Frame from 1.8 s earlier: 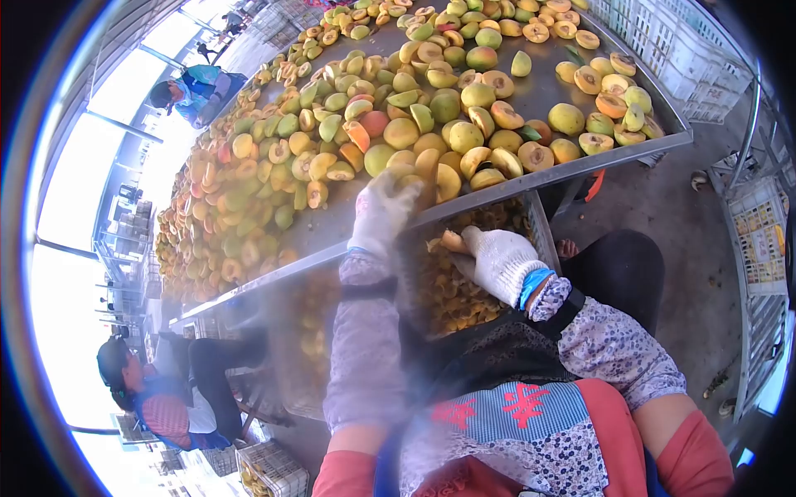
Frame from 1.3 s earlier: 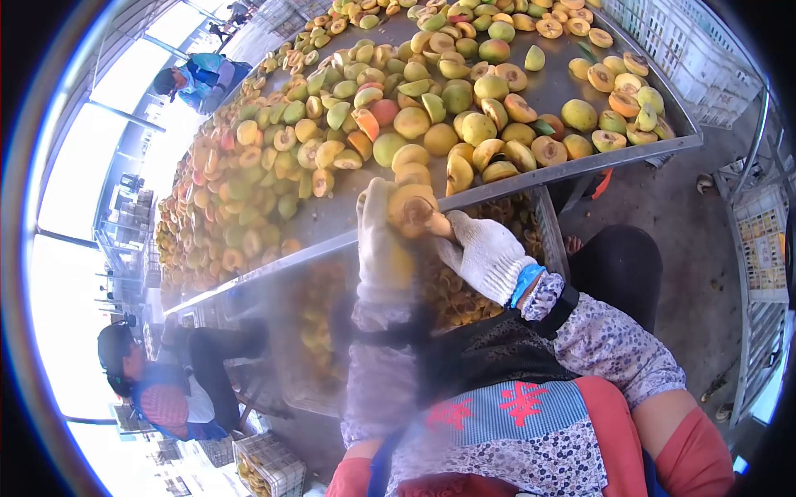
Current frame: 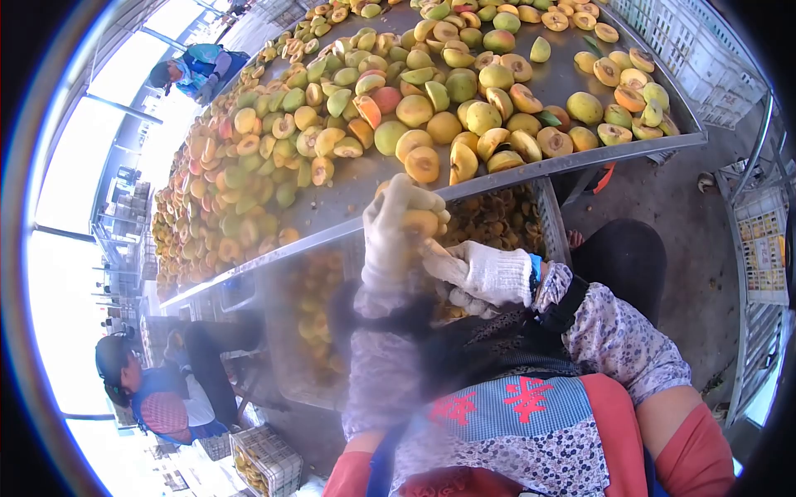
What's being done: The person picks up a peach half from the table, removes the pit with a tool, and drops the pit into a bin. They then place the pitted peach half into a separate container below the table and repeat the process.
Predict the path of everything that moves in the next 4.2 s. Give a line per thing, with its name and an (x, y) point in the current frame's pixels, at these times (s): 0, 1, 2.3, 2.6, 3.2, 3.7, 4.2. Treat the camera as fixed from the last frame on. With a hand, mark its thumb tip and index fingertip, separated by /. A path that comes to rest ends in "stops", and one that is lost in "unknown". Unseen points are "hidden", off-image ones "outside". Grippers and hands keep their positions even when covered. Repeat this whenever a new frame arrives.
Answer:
wooden-handled pitting tool: (434, 250) (460, 239) (435, 229) (437, 229) (442, 230) (438, 239) (447, 276)
yellow-orange peach half: (422, 164) (427, 160) (414, 206) (415, 206) (418, 206) (417, 219) (326, 244)
left hand: (408, 184)/(423, 207) (436, 157)/(406, 150) (369, 180)/(409, 178) (367, 180)/(412, 178) (382, 175)/(422, 176) (385, 185)/(414, 177) (302, 203)/(319, 198)
right hand: (425, 258)/(440, 296) (460, 255)/(475, 249) (420, 247)/(417, 248) (426, 245)/(424, 249) (429, 248)/(434, 250) (432, 254)/(441, 291) (439, 288)/(453, 292)

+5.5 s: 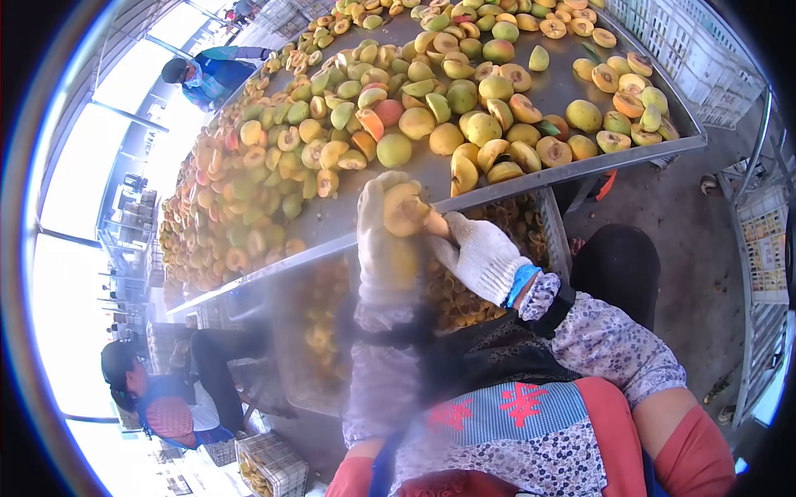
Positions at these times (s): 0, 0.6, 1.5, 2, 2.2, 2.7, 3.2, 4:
wooden-handled pitting tool: (435, 222) (421, 250) (465, 262) (458, 243) (454, 224) (440, 221) (439, 229) (432, 247)
yellow peach half: (403, 209) (395, 227) (295, 284) hidden hidden hidden hidden hidden
green-skinned peach half: (394, 150) (394, 150) (394, 150) (399, 144) (378, 154) (406, 208) (411, 215) (419, 217)
left hand: (402, 189)/(404, 180) (362, 195)/(387, 196) (273, 248)/(277, 240) (417, 153)/(386, 132) (385, 144)/(383, 144) (367, 186)/(413, 175) (375, 199)/(416, 182) (384, 188)/(414, 190)
right hand: (432, 238)/(445, 235) (410, 266)/(410, 274) (463, 278)/(481, 270) (463, 255)/(473, 252) (455, 242)/(465, 235) (433, 241)/(446, 228) (431, 244)/(434, 234) (420, 259)/(422, 281)

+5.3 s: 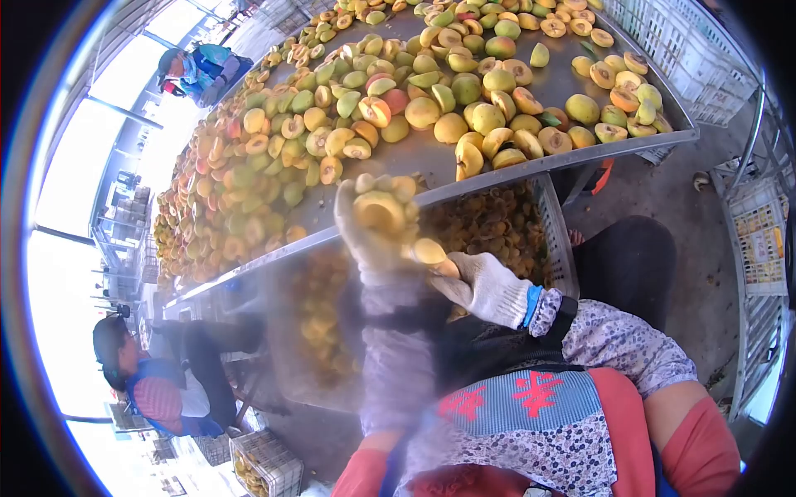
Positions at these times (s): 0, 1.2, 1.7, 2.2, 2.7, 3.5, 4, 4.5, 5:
wooden-handled pitting tool: (443, 265) (467, 191) (449, 206) (446, 213) (458, 216) (449, 229) (448, 238) (447, 231) (452, 244)
yellow peach half: (469, 159) (441, 168) (422, 186) (423, 188) (412, 199) (426, 205) (426, 213) (429, 210) (432, 224)
left hand: (344, 184)/(374, 184) (415, 157)/(437, 151) (390, 165)/(424, 165) (384, 163)/(420, 158) (372, 171)/(412, 174) (413, 179)/(434, 185) (402, 171)/(431, 188) (402, 175)/(429, 183) (413, 184)/(434, 197)
right hand: (434, 283)/(437, 280) (463, 204)/(471, 201) (447, 221)/(461, 216) (441, 228)/(454, 222) (458, 229)/(475, 225) (447, 245)/(456, 234) (439, 254)/(444, 254) (441, 243)/(450, 240) (452, 261)/(464, 259)

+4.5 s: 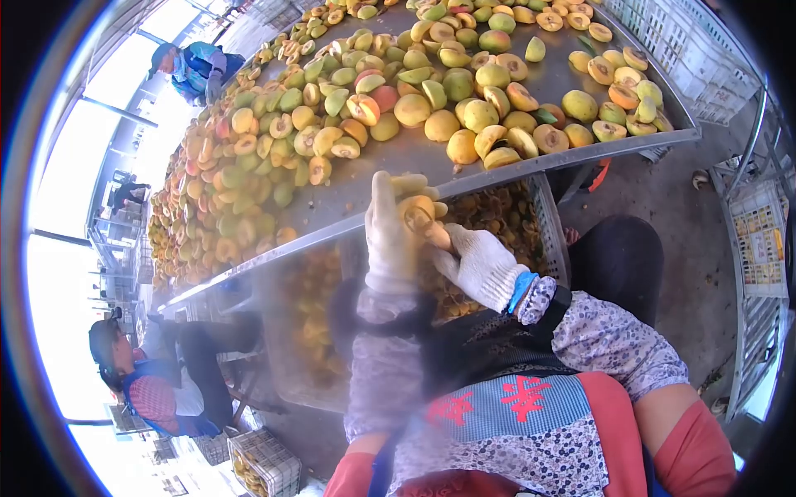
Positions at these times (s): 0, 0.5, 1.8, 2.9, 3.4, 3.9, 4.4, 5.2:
wooden-handled pitting tool: (437, 235) (442, 248) (409, 279) (444, 237) (447, 225) (434, 213) (431, 243) (430, 253)
orange peach half: (379, 191) (379, 191) (379, 191) (379, 191) (391, 182) (401, 217) (405, 223) (409, 232)
yellow peach half: (417, 214) (421, 228) (402, 248) hidden hidden hidden hidden hidden
left hand: (388, 179)/(417, 185) (399, 188)/(423, 199) (375, 204)/(423, 205) (257, 256)/(255, 250) (400, 185)/(383, 172) (407, 192)/(406, 183) (370, 186)/(402, 194) (356, 199)/(409, 211)
right hand: (430, 248)/(440, 244) (442, 266)/(454, 263) (409, 283)/(433, 328) (444, 254)/(462, 247) (439, 240)/(448, 258) (446, 221)/(448, 263) (425, 258)/(430, 269) (422, 270)/(426, 276)

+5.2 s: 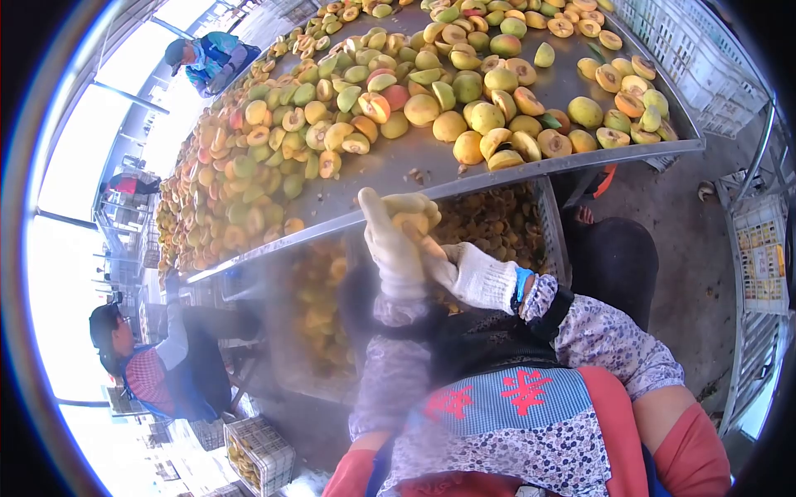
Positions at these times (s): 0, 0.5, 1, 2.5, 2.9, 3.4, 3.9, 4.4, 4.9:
wooden-handled pitting tool: (432, 248) (435, 255) (468, 238) (455, 200) (455, 210) (442, 228) (437, 230) (451, 230) (450, 222)
yellow-orange peach half: (469, 148) (469, 148) (469, 148) (427, 180) (433, 188) (429, 201) (424, 204) hidden hidden
left hand: (363, 193)/(412, 207) (367, 189)/(389, 218) (355, 172)/(353, 173) (407, 157)/(433, 152) (432, 173)/(430, 155) (401, 161)/(432, 172) (394, 163)/(423, 174) (292, 212)/(288, 210) (440, 109)/(419, 87)
right hand: (422, 264)/(427, 270) (427, 270)/(441, 282) (469, 253)/(488, 246) (449, 220)/(455, 214) (440, 227)/(436, 239) (433, 241)/(436, 255) (432, 254)/(441, 273) (453, 248)/(469, 240) (456, 236)/(469, 236)

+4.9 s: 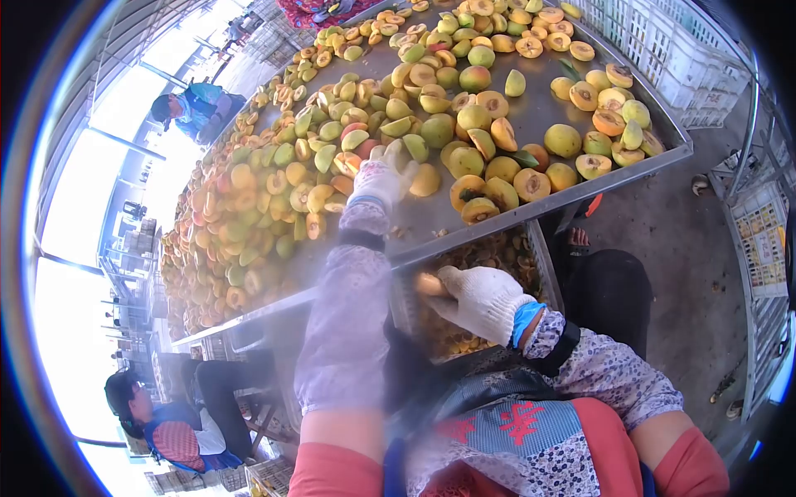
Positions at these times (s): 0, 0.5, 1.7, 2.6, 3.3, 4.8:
wooden-handled pitting tool: (430, 285) (433, 252) (423, 291) (424, 324) (454, 262) (422, 288)
yellow-skinned peach half: (397, 157) (392, 233) (406, 274) (361, 296) hidden hidden
golden-skinned peach half: (424, 180) (424, 180) (424, 180) (424, 180) (437, 182) (401, 270)
left hand: (412, 162)/(391, 140) (359, 205)/(403, 202) (378, 224)/(415, 249) (330, 264)/(342, 272) (445, 200)/(439, 169) (366, 233)/(402, 236)
right hand: (437, 299)/(451, 294) (430, 272)/(436, 254) (412, 308)/(415, 316) (422, 339)/(433, 332) (452, 279)/(469, 276) (411, 307)/(419, 317)

